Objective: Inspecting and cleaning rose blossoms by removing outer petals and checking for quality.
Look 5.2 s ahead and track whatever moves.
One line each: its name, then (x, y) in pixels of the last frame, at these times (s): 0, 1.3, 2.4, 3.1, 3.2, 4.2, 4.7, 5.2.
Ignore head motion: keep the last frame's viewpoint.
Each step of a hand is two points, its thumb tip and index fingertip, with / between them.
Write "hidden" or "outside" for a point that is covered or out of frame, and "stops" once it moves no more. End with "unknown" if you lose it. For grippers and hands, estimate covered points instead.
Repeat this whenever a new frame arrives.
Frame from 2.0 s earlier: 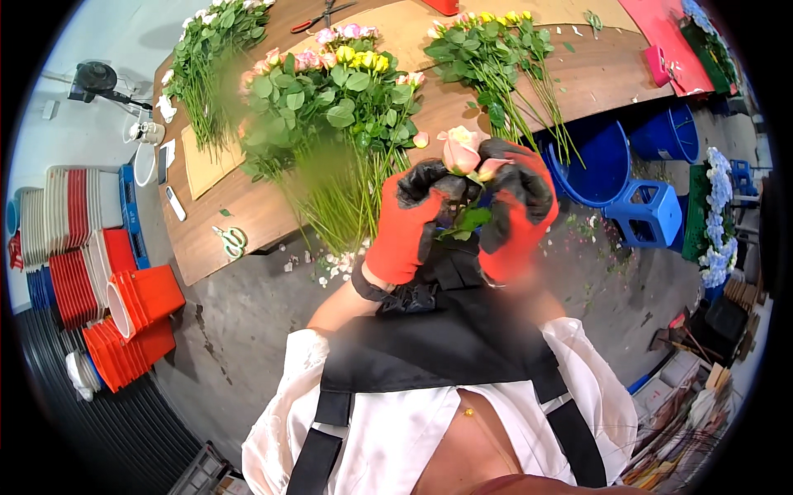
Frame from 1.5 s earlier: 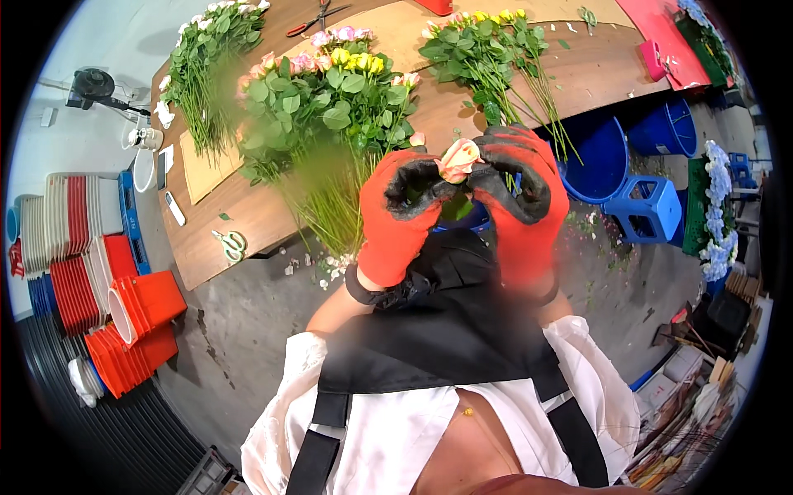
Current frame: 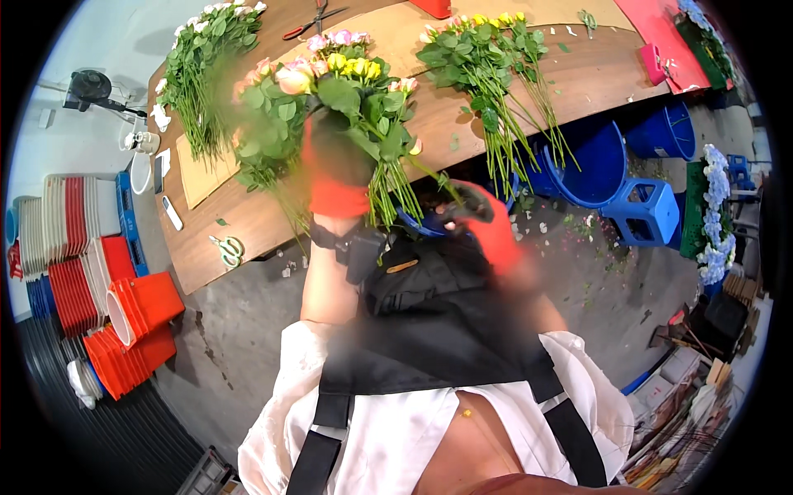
yellow rose: hidden (400, 116) (398, 135) (440, 166) (438, 166) (454, 174) (440, 169) (296, 164)
left hand: (350, 118)/(347, 98) (382, 171)/(383, 169) (402, 168)/(400, 145) (432, 203)/(434, 178) (431, 203)/(438, 179) (443, 200)/(430, 184) (444, 197)/(443, 163) (324, 177)/(330, 162)
right hand: (460, 219)/(458, 183) (389, 151)/(388, 147) (467, 209)/(473, 166) (484, 199)/(487, 169) (519, 212)/(504, 179) (461, 192)/(481, 161) (497, 201)/(510, 172) (435, 156)/(433, 145)

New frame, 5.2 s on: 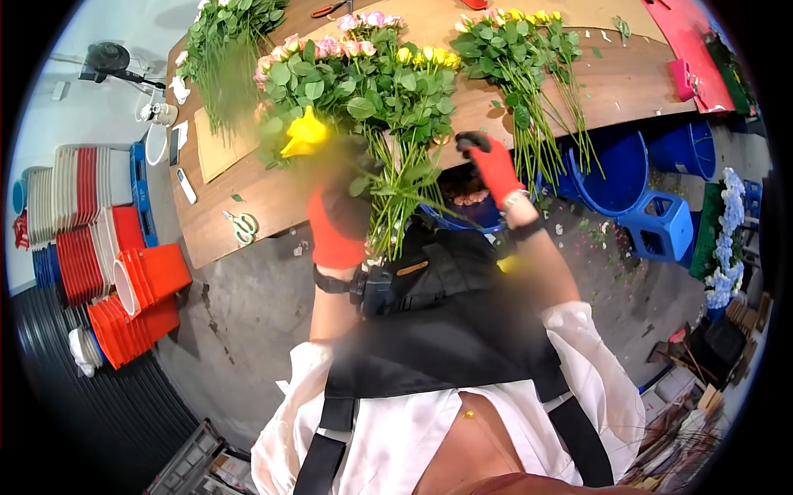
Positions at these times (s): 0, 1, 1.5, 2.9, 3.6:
yellow rose: (325, 146) (300, 152) (291, 144) (408, 186) (401, 190)
yellow rose: hidden (452, 78) (327, 102) (477, 166) (469, 164)
left hand: (355, 162)/(361, 147) (336, 141)/(341, 127) (364, 121)/(359, 110) (469, 198)/(449, 163) (460, 189)/(438, 153)
right hand: (465, 149)/(463, 138) (454, 108)/(459, 98) (475, 198)/(473, 180) (513, 211)/(537, 168) (538, 182)/(554, 143)

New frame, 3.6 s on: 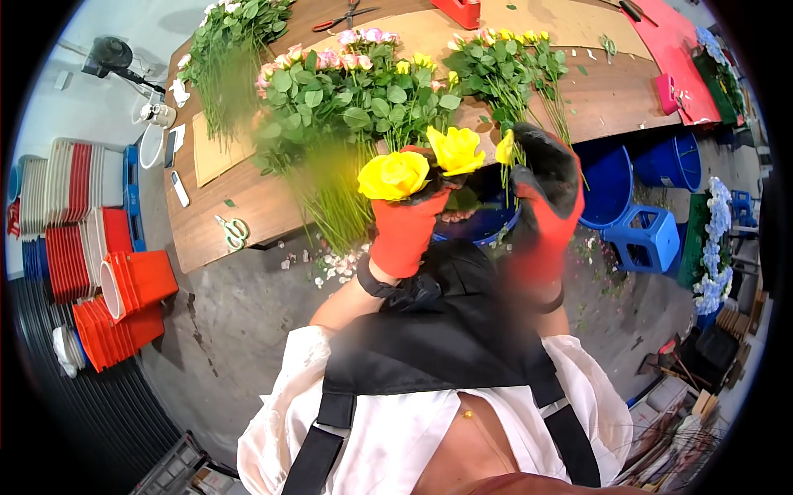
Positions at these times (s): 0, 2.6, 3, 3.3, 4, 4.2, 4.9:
yellow rose: (394, 177) (540, 74) (553, 82) stops
yellow rose: (456, 153) (547, 73) (557, 83) stops
pair of yellow roses: hidden hidden (429, 118) (426, 119) (464, 75) (479, 77) (406, 134)
left hand: (447, 186)/(428, 153) (403, 168)/(406, 156) (406, 189)/(389, 174) (405, 187)/(393, 182) (387, 185)/(373, 183) (385, 151)/(366, 133) (407, 131)/(413, 123)
right hand: (519, 173)/(533, 138) (561, 151)/(564, 138) (488, 140)/(492, 130) (411, 165)/(419, 163) (477, 139)/(470, 132) (497, 168)/(483, 162) (489, 230)/(486, 210)

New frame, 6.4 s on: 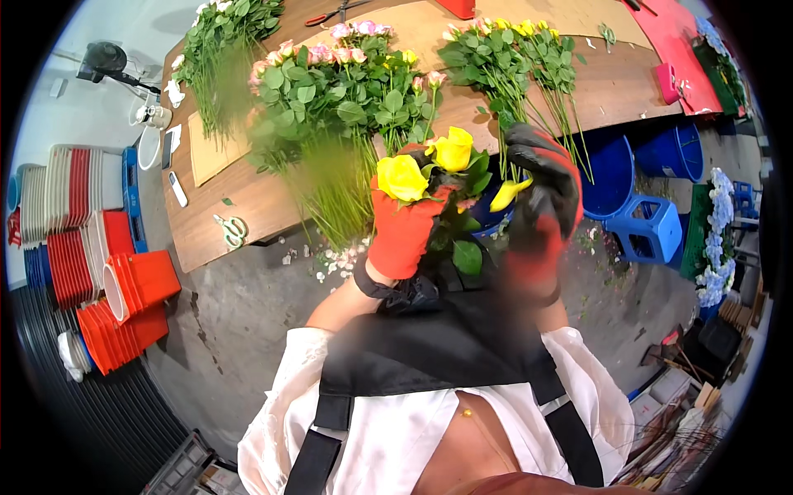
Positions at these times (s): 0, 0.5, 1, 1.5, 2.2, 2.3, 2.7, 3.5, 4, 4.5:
pair of yellow roses: (429, 170) (448, 173) (451, 178) (427, 160) (446, 182) (447, 177) (427, 156) (471, 163) (464, 164) (464, 177)
left hand: (450, 186)/(432, 152) (463, 187)/(438, 146) (466, 187)/(449, 160) (449, 185)/(432, 146) (441, 204)/(440, 171) (441, 203)/(441, 173) (433, 174)/(435, 153) (465, 196)/(454, 152) (450, 193)/(423, 148) (458, 198)/(436, 144)
right hand: (521, 194)/(533, 151) (479, 179)/(503, 161) (480, 170)/(500, 153) (478, 200)/(498, 176) (471, 182)/(490, 147) (480, 180)/(500, 144) (545, 171)/(525, 140) (460, 189)/(489, 131) (493, 170)/(507, 139) (492, 196)/(509, 144)

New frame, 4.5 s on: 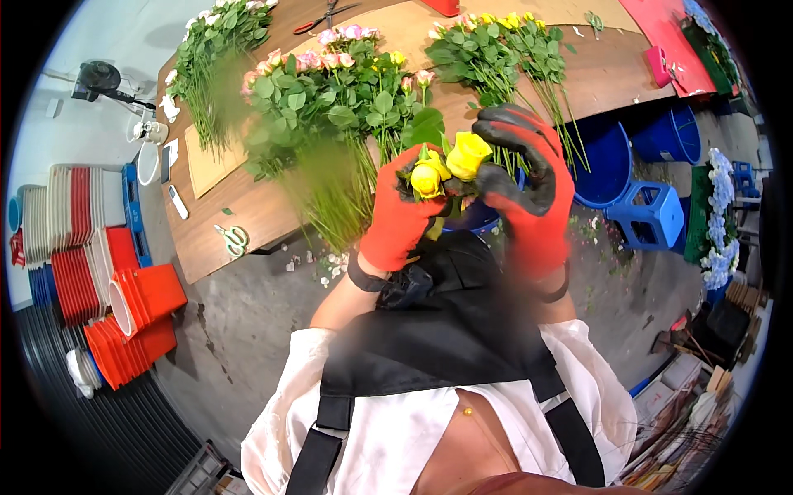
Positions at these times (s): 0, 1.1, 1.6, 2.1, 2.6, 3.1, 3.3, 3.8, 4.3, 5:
pair of yellow roses: (447, 168) (363, 132) (428, 100) (552, 62) stops
pair of peach-pink roses: (410, 116) (410, 116) (410, 116) (410, 116) (411, 117) (409, 89) (413, 112) (432, 138) (425, 140) (463, 167)
left hand: (449, 192)/(425, 140) (373, 120)/(389, 111) (381, 103)/(378, 82) (410, 176)/(397, 161) (406, 177)/(396, 165) (389, 132)/(379, 113) (403, 117)/(406, 101) (432, 146)/(434, 125) (441, 178)/(450, 152) (471, 197)/(468, 160)
right hand: (479, 187)/(493, 134) (507, 177)/(509, 157) (506, 198)/(503, 172) (562, 98)/(576, 84) (420, 159)/(422, 150) (443, 147)/(434, 123) (459, 184)/(444, 163) (476, 207)/(464, 184) (488, 204)/(479, 177) (514, 193)/(543, 151)

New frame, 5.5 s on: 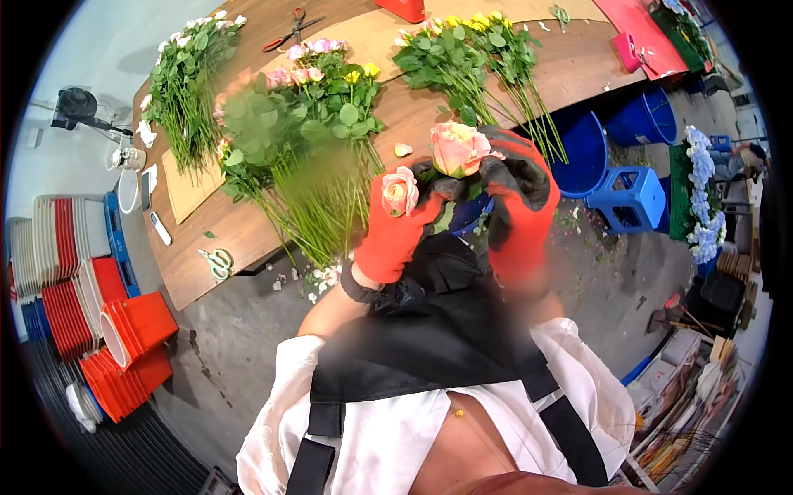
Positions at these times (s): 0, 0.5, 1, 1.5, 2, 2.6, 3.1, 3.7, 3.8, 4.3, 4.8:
pair of peach-pink roses: (432, 171) (418, 164) (425, 160) (407, 152) (429, 164) (415, 157) (422, 160) (425, 164) (425, 164) (404, 137) (430, 133)
left hand: (441, 198)/(436, 170) (429, 192)/(406, 163) (439, 181)/(433, 162) (422, 173)/(388, 147) (439, 186)/(419, 152) (425, 180)/(387, 140) (434, 186)/(410, 155) (434, 186)/(433, 157) (435, 187)/(435, 159) (415, 162)/(394, 135) (449, 160)/(429, 119)
right hand: (482, 176)/(494, 143) (488, 187)/(499, 139) (477, 164)/(480, 141) (497, 182)/(501, 143) (452, 170)/(478, 136) (495, 173)/(511, 138) (453, 177)/(476, 163) (474, 156)/(483, 117) (478, 150)/(482, 119) (496, 175)/(506, 134) (429, 169)/(453, 127)

